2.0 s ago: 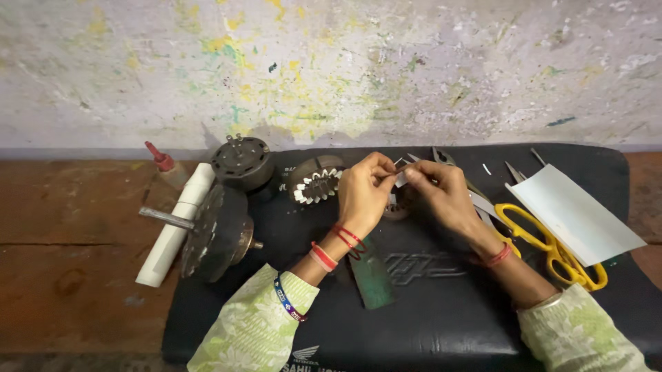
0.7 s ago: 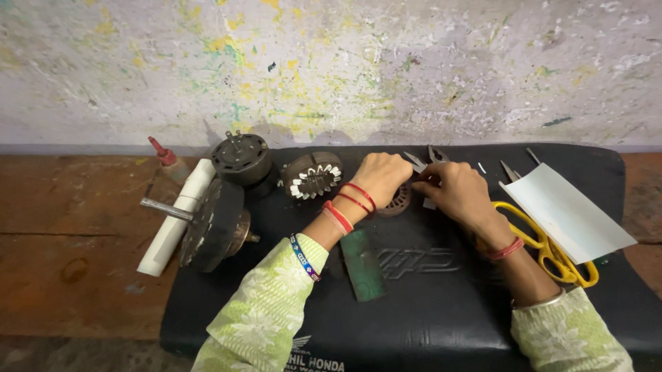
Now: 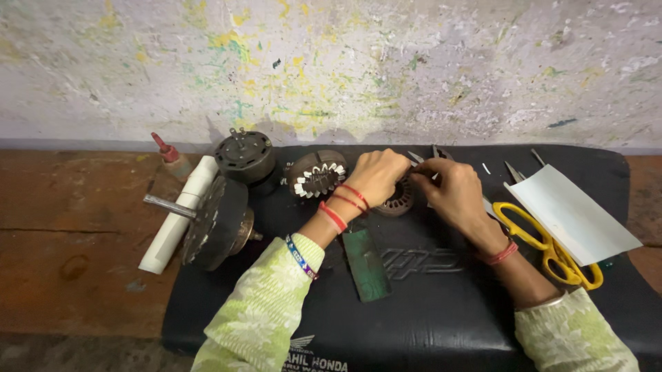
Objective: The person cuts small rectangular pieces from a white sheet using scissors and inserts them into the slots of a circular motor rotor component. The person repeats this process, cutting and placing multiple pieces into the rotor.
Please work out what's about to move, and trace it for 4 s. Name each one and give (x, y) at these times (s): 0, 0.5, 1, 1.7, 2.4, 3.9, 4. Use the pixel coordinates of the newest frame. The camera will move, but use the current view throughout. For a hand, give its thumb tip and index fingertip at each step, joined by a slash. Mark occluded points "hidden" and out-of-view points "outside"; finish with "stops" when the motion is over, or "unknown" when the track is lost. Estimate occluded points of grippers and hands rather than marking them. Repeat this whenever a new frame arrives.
small folded white paper piece: hidden (397, 182) (397, 183) (414, 166) (403, 175) (399, 177) (398, 178)
left hand: (392, 177)/(398, 174) (391, 178)/(391, 167) (392, 176)/(390, 162) (407, 206)/(399, 206) (398, 181)/(398, 165) (392, 179)/(394, 171) (393, 179)/(395, 171)
right hand: (415, 177)/(420, 170) (410, 181)/(402, 158) (403, 193)/(392, 167) (412, 174)/(422, 158) (409, 181)/(413, 170) (403, 185)/(404, 168) (403, 185)/(404, 170)

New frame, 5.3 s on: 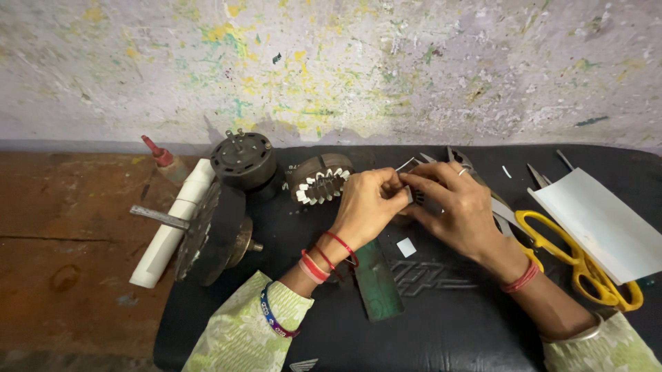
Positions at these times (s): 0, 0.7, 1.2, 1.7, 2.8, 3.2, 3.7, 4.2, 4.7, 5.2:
brown slotted metal motor ring: (410, 202) (410, 202) (410, 202) (410, 202) (410, 202) (410, 202) (416, 205) (409, 208) (416, 179) (423, 172)
small folded white paper piece: (409, 193) (412, 188) (411, 189) (411, 183) (409, 188) (429, 165) (431, 166) (431, 168) (440, 158) (414, 190)
left hand: (406, 191)/(401, 192) (407, 189)/(410, 181) (406, 184)/(409, 181) (408, 183)/(411, 177) (405, 187)/(409, 181) (394, 182)/(403, 167) (397, 175)/(401, 167) (388, 192)/(395, 169) (401, 171)/(405, 149) (429, 166)/(415, 148)
right hand: (408, 208)/(407, 177) (415, 196)/(420, 182) (412, 199)/(418, 179) (419, 190)/(421, 177) (414, 193)/(415, 181) (435, 171)/(440, 165) (436, 170)/(441, 165) (436, 171)/(441, 166) (444, 163)/(448, 162) (422, 192)/(427, 185)

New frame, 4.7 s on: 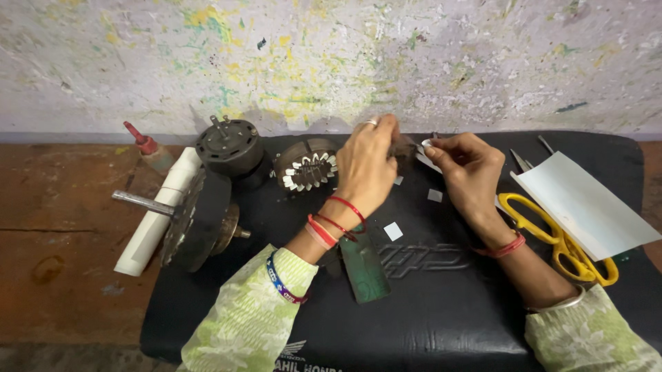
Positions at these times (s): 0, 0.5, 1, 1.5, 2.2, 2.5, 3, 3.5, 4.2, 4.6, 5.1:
small folded white paper piece: (426, 144) (402, 176) hidden hidden hidden hidden (398, 180) (404, 210) (399, 194) (404, 188) (408, 177)
left hand: (389, 156)/(392, 133) (416, 151)/(402, 134) (407, 157)/(402, 148) (403, 156)/(400, 156) (403, 156)/(401, 153) (404, 158)/(401, 154) (403, 157)/(405, 156) (402, 157)/(402, 153) (403, 157)/(403, 155) (403, 158)/(403, 156) (408, 166)/(387, 129)
right hand: (430, 148)/(435, 147) (410, 178)/(415, 171) (405, 181)/(410, 175) (402, 180)/(407, 174) (400, 177)/(407, 170) (401, 175)/(405, 168) (398, 190)/(406, 175) (403, 198)/(406, 185) (403, 201)/(404, 188) (410, 193)/(408, 180) (412, 177)/(416, 168)

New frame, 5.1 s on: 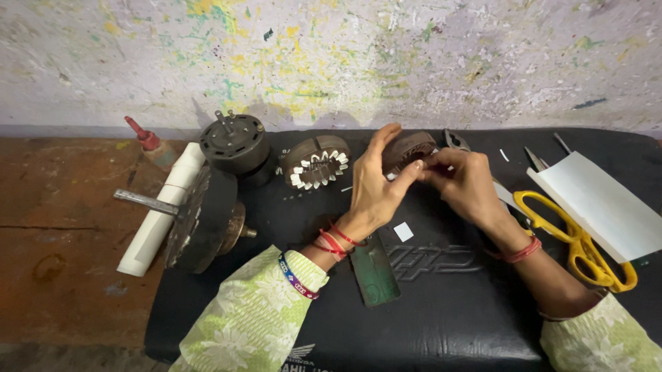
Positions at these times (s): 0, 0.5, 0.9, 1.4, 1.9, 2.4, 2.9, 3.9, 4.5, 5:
small folded white paper piece: (416, 173) (422, 160) (429, 160) (426, 155) (421, 151) (418, 159) (420, 159) (403, 177) hidden hidden
left hand: (418, 162)/(396, 123) (423, 161)/(419, 151) (428, 162)/(428, 159) (420, 153)/(424, 152) (419, 155)/(420, 149) (416, 152)/(417, 150) (416, 154)/(418, 152) (410, 152)/(398, 138) (411, 156)/(406, 155) (412, 154)/(405, 157)
right hand: (420, 173)/(425, 164) (431, 163)/(427, 157) (440, 160)/(436, 154) (428, 170)/(426, 148) (428, 161)/(426, 153) (422, 171)/(421, 160) (422, 169)/(421, 160) (410, 183)/(415, 174) stops

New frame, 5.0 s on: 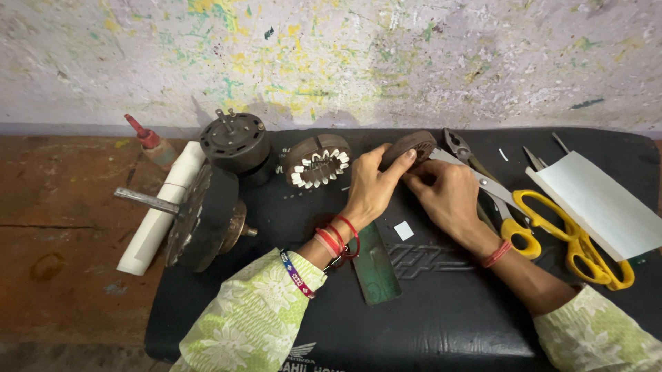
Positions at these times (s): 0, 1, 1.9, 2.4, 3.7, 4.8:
small folded white paper piece: hidden (402, 178) (419, 164) (420, 164) (401, 173) (402, 173)
left hand: (412, 152)/(406, 156) (411, 153)/(407, 153) (422, 171)/(412, 157) (416, 165)/(410, 160) (399, 145)/(399, 145) (406, 149)/(404, 147)
right hand: (408, 177)/(415, 172) (406, 183)/(413, 176) (429, 164)/(424, 162) (423, 177)/(418, 158) (409, 177)/(414, 170) (412, 176)/(415, 167)

